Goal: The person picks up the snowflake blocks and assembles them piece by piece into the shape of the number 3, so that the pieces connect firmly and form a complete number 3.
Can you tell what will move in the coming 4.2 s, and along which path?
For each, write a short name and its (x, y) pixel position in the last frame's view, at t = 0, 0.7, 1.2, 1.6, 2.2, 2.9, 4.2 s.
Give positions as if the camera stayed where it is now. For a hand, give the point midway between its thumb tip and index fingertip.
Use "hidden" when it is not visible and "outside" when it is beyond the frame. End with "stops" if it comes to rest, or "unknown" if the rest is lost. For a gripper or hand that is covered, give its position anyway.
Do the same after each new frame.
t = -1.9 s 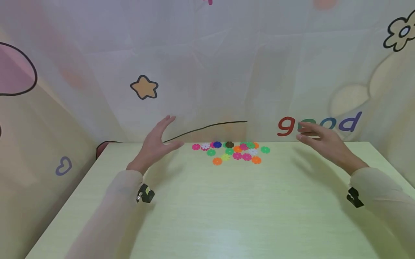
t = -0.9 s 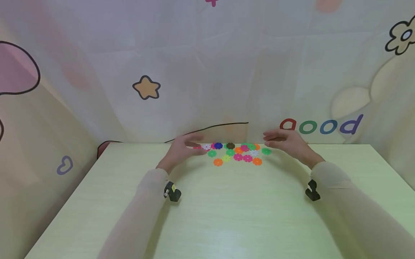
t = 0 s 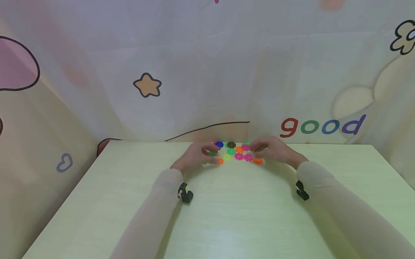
orange snowflake block: (220, 161) (219, 161) (217, 160) (220, 157) (224, 155) (228, 158) (230, 157)
pink snowflake block: (248, 158) (248, 158) (249, 156) (250, 151) (242, 153) (239, 153) (237, 156)
left hand: (221, 155) (222, 159) (219, 159) (220, 156) (224, 153) (228, 155) (229, 153)
right hand: (249, 151) (247, 156) (250, 154) (252, 149) (246, 152) (242, 156) (240, 158)

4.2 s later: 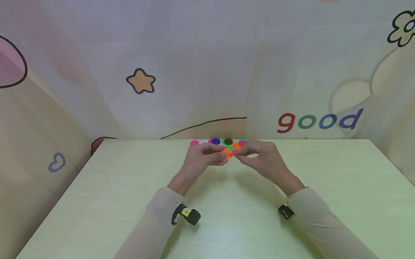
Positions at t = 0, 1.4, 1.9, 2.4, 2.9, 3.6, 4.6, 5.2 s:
orange snowflake block: (227, 154) (220, 148) (222, 150) (225, 152) (227, 154) (229, 156) stops
pink snowflake block: (234, 153) (223, 156) (222, 160) (223, 162) (223, 163) stops
orange snowflake block: (254, 161) (254, 161) (254, 161) (243, 153) (237, 149) (235, 152) stops
right hand: (237, 155) (251, 158) (252, 159) (245, 152) (242, 149) (239, 151) stops

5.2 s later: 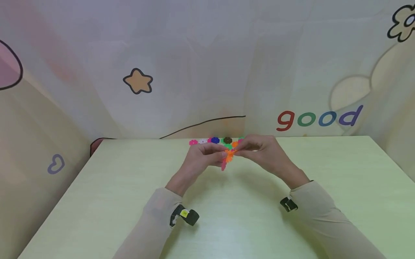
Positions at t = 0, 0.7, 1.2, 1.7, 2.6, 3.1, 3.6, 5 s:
orange snowflake block: (228, 156) (223, 156) (223, 158) (222, 157) (223, 156) (224, 157) (224, 156) (220, 163)
orange snowflake block: (233, 152) (226, 149) (226, 149) (226, 150) (228, 149) (229, 150) (228, 150) (220, 156)
pink snowflake block: (235, 152) (235, 152) (234, 154) (238, 151) (236, 143) (234, 145) (233, 144) (221, 148)
right hand: (236, 152) (237, 147) (234, 152) (239, 150) (238, 141) stops

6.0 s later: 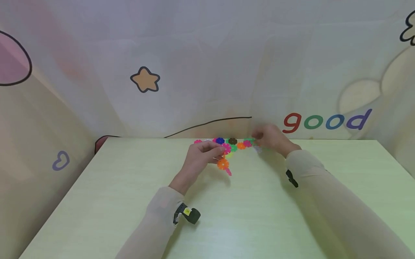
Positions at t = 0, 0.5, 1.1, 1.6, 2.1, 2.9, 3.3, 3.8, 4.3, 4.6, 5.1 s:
orange snowflake block: (223, 165) (223, 164) (223, 165) (224, 166) (224, 167) (223, 169) (223, 170) (222, 170) (223, 171) (229, 173) (231, 174)
pink snowflake block: (228, 172) (229, 172) (228, 172) (230, 174) (228, 176) (228, 179) (227, 179) (226, 181) (228, 180) (237, 179) (239, 180)
orange snowflake block: (224, 157) (224, 157) (224, 157) (225, 158) (225, 159) (225, 161) (225, 161) (224, 162) (225, 163) (229, 165) (230, 166)
pink snowflake block: (226, 149) (226, 149) (226, 148) (227, 149) (228, 151) (229, 152) (229, 153) (228, 154) (229, 154) (230, 157) (228, 158)
green snowflake block: (252, 142) (253, 143) (252, 142) (242, 144) (239, 146) (237, 147) (236, 148) (235, 149) (235, 149) (233, 148) (231, 148)
right hand: (252, 140) (253, 143) (252, 142) (245, 143) (243, 145) (241, 147) (240, 148) (238, 149) (239, 150) (237, 149) (235, 146)

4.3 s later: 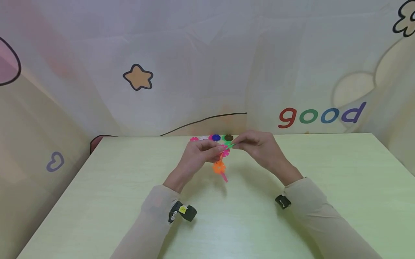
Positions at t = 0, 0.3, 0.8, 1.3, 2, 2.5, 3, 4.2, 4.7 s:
pink snowflake block: (224, 177) (233, 176) (235, 176) (230, 170) (231, 169) (230, 170) (225, 172) (224, 176) (220, 176)
green snowflake block: (230, 146) (228, 145) (226, 145) (218, 145) (219, 144) (220, 143) (221, 144) (224, 147) (225, 147)
pink snowflake block: (243, 140) (243, 140) (243, 140) (243, 140) (242, 140) (243, 140) (239, 137) (232, 140) (233, 141)
right hand: (234, 146) (232, 146) (230, 143) (238, 134) (241, 140) (243, 141) (240, 136) (236, 139) (236, 141)

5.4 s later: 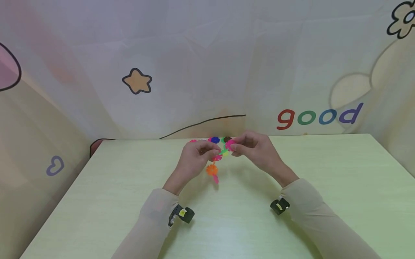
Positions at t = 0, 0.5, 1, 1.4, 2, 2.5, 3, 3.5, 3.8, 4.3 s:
orange snowflake block: (212, 170) (212, 170) (222, 172) (231, 174) (227, 172) (223, 172) (222, 173) (223, 175) (222, 180) (224, 184)
pink snowflake block: (216, 178) (216, 179) (230, 179) (241, 176) (237, 173) (233, 173) (232, 174) (232, 177) (233, 183) (234, 186)
orange snowflake block: (214, 163) (214, 163) (222, 165) (227, 169) (221, 167) (217, 167) (216, 168) (217, 169) (218, 173) (219, 176)
pink snowflake block: (217, 157) (217, 156) (222, 158) (223, 163) (216, 162) (212, 162) (211, 161) (212, 163) (213, 165) (215, 168)
green snowflake block: (224, 151) (223, 151) (226, 151) (224, 155) (216, 155) (211, 153) (211, 153) (212, 154) (215, 158) (217, 159)
pink snowflake block: (230, 145) (229, 145) (230, 144) (224, 148) (216, 147) (212, 145) (212, 144) (213, 146) (216, 149) (220, 150)
left hand: (221, 150) (220, 150) (224, 152) (224, 149) (216, 145) (212, 143) (212, 143) (214, 144) (217, 146) (220, 147)
right hand: (232, 145) (230, 145) (231, 142) (229, 145) (233, 135) (228, 144) (227, 146) (229, 146) (233, 143) (233, 145)

